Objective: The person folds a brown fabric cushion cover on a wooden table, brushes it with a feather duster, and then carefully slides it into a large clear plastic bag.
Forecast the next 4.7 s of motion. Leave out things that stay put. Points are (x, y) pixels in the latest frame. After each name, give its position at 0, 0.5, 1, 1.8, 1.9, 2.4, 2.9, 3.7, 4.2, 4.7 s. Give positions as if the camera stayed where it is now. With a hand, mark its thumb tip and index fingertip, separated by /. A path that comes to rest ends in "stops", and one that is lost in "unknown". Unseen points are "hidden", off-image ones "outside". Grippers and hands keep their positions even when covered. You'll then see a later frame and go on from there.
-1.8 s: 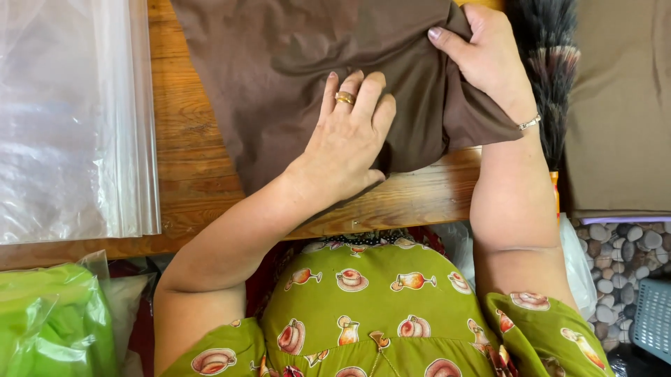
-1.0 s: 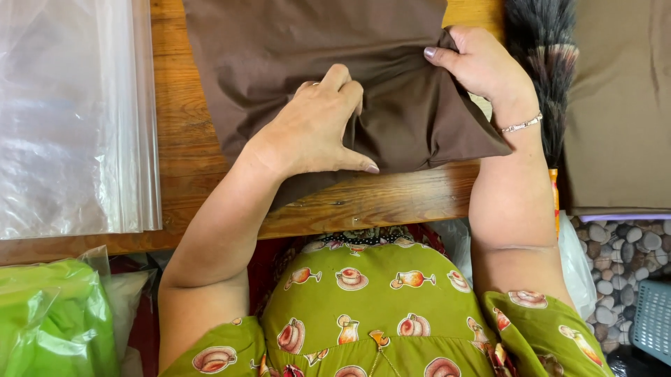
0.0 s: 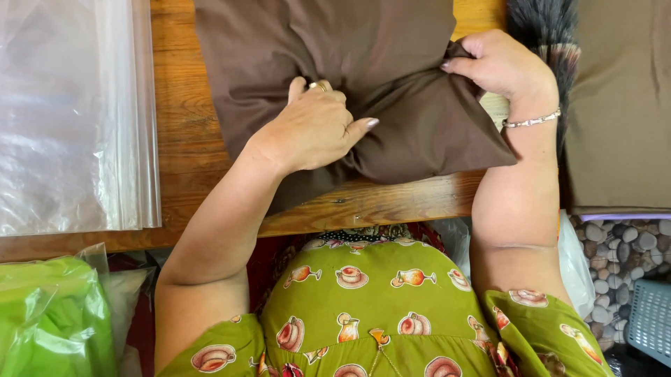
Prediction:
brown fabric cushion: (341, 73) (347, 73) (347, 84) (352, 75) (350, 78) (349, 92) (354, 88) (347, 94) (344, 100) (340, 106)
left hand: (369, 129)/(325, 151) (331, 136)/(340, 136) (346, 180)/(363, 141) (345, 148)/(355, 142) (342, 140)/(350, 141) (324, 151)/(321, 140) (329, 147)/(340, 132) (344, 157)/(325, 125) (360, 160)/(334, 120) (370, 177)/(346, 147)
right hand: (446, 66)/(468, 76) (454, 67)/(483, 72) (463, 58)/(495, 61) (509, 35)/(505, 43) (510, 35)/(506, 42) (396, 121)/(393, 88) (396, 121)/(398, 90) (390, 118)/(399, 90) (387, 119)/(393, 94) (389, 123)/(392, 96)

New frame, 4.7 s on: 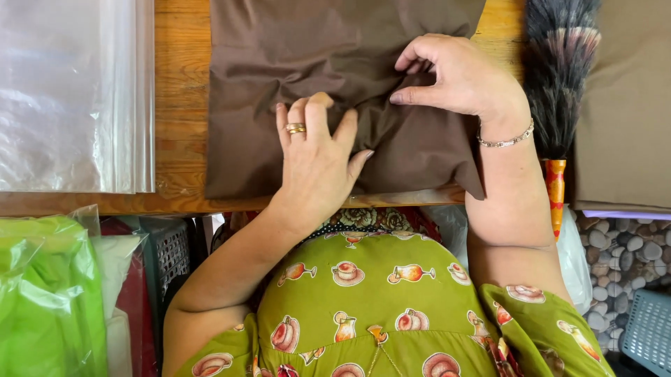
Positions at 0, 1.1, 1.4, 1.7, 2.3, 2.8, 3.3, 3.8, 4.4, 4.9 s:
brown fabric cushion: (344, 79) (314, 65) (311, 69) (323, 73) (377, 62) (382, 56) (358, 86) (345, 81) (349, 74) (349, 77)
left hand: (370, 155)/(347, 122) (354, 147)/(356, 95) (323, 149)/(341, 138) (377, 142)/(330, 93) (359, 129)/(326, 82) (349, 130)/(330, 97) (324, 97)/(307, 77) (334, 41)/outside (337, 46)/(332, 4) (340, 38)/(316, 9)
right hand: (393, 100)/(399, 72) (377, 138)/(380, 137) (418, 60)/(430, 77) (399, 79)/(392, 44) (407, 97)/(405, 82) (375, 85)/(387, 70) (437, 31)/(431, 17) (342, 41)/(340, 28) (360, 32)/(371, 43) (386, 10)/(382, 9)

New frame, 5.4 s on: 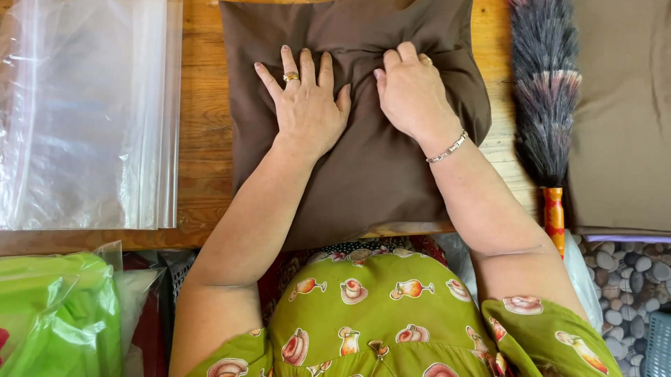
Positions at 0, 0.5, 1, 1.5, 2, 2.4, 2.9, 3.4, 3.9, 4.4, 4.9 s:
brown fabric cushion: (354, 124) (355, 121) (343, 131) (338, 135) (328, 137) (359, 122) (356, 121) (354, 129) (341, 133) (379, 128) (368, 142)
left hand: (346, 89)/(325, 55) (355, 95)/(372, 81) (366, 112)/(370, 83) (355, 114)/(367, 89) (350, 104)/(350, 84) (383, 99)/(364, 48) (354, 91)/(329, 47) (296, 76)/(279, 72) (280, 103)/(260, 105) (331, 127)/(323, 123) (373, 108)/(330, 62)
right hand: (376, 76)/(387, 69) (446, 42)/(477, 47) (359, 72)/(370, 65) (358, 87)/(365, 80) (336, 118)/(339, 121) (486, 49)/(496, 45) (368, 68)/(371, 41) (395, 73)/(425, 43) (434, 53)/(442, 55) (428, 74)/(434, 61) (401, 79)/(403, 59)

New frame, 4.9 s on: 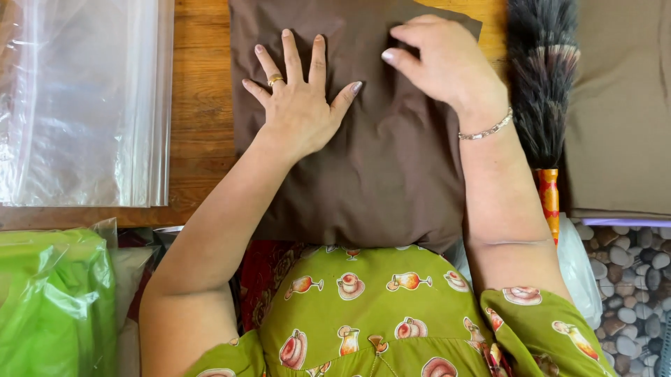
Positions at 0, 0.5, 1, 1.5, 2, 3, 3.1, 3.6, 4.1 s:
brown fabric cushion: (354, 120) (341, 125) (326, 121) (324, 120) (342, 124) (342, 121) (347, 115) (347, 117) (343, 122)
left hand: (357, 84)/(315, 38) (330, 24)/outside (322, 62)/(302, 37) (328, 70)/(340, 46) (362, 67)/(368, 59) (325, 39)/(323, 20) (322, 39)/(324, 24) (337, 40)/(338, 22) (354, 46)/(338, 62)
right hand: (387, 54)/(390, 34) (359, 71)/(365, 24) (420, 24)/(463, 34) (364, 46)/(393, 34) (365, 49)/(375, 38) (351, 92)/(352, 97) (344, 68)/(355, 62) (347, 52)/(366, 52) (370, 61)/(373, 61)

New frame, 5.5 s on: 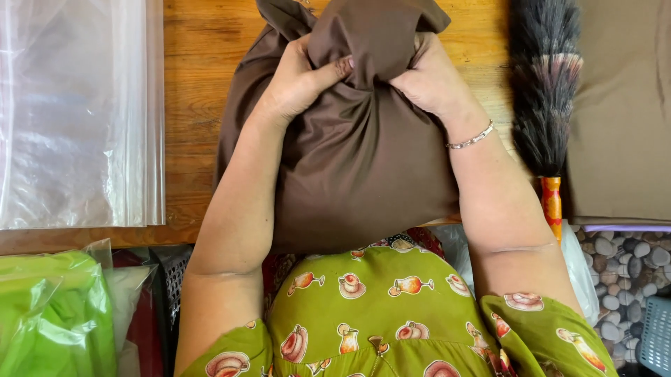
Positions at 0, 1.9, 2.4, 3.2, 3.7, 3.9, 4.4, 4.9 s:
brown fabric cushion: (344, 131) (354, 116) (352, 133) (373, 106) (351, 132) (356, 126) (351, 124) (352, 122)
feather duster: (546, 94) (528, 66) (574, 96) (371, 145) (469, 107) (389, 122) (359, 132) (354, 124)
left hand: (347, 59)/(341, 48) (354, 92)/(320, 25) (334, 177)/(333, 167) (384, 215)/(371, 158) (313, 142)/(304, 117) (350, 156)/(326, 108) (363, 167)/(342, 107) (364, 168)/(332, 115)
right hand: (379, 63)/(389, 54) (511, 66)/(546, 50) (573, 123)/(583, 94) (441, 167)/(421, 143) (506, 140)/(491, 106) (462, 143)/(438, 119) (445, 144)/(415, 123) (418, 128)/(395, 107)

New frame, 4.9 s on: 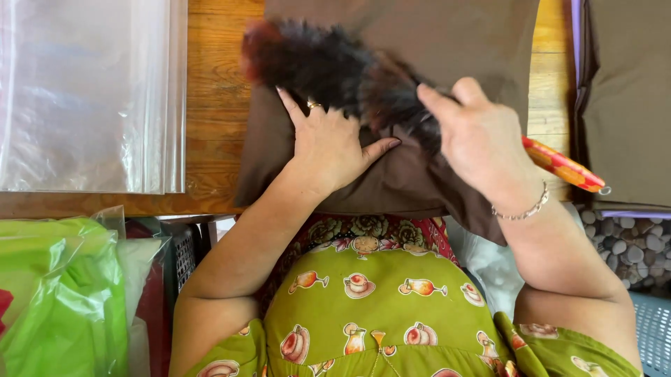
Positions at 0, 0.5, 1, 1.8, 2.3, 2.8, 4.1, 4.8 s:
brown fabric cushion: (388, 94) (386, 104) (408, 109) (401, 92) (408, 89) (410, 93) (375, 75) (357, 98)
feather duster: (390, 96) (506, 59) (500, 48) (468, 80) (399, 117) (447, 110) (493, 82) (504, 101)
left hand: (398, 142)/(366, 87) (355, 82)/(327, 58) (360, 64)/(348, 35) (305, 25)/outside (294, 28)/outside (287, 19)/outside (417, 122)/(358, 76) (385, 166)/(392, 99)
right hand: (455, 103)/(432, 81) (489, 113)/(512, 86) (510, 87)/(531, 53) (503, 129)/(494, 101) (462, 165)/(444, 131) (487, 197)/(476, 150) (495, 138)/(498, 124) (571, 151)/(578, 114)

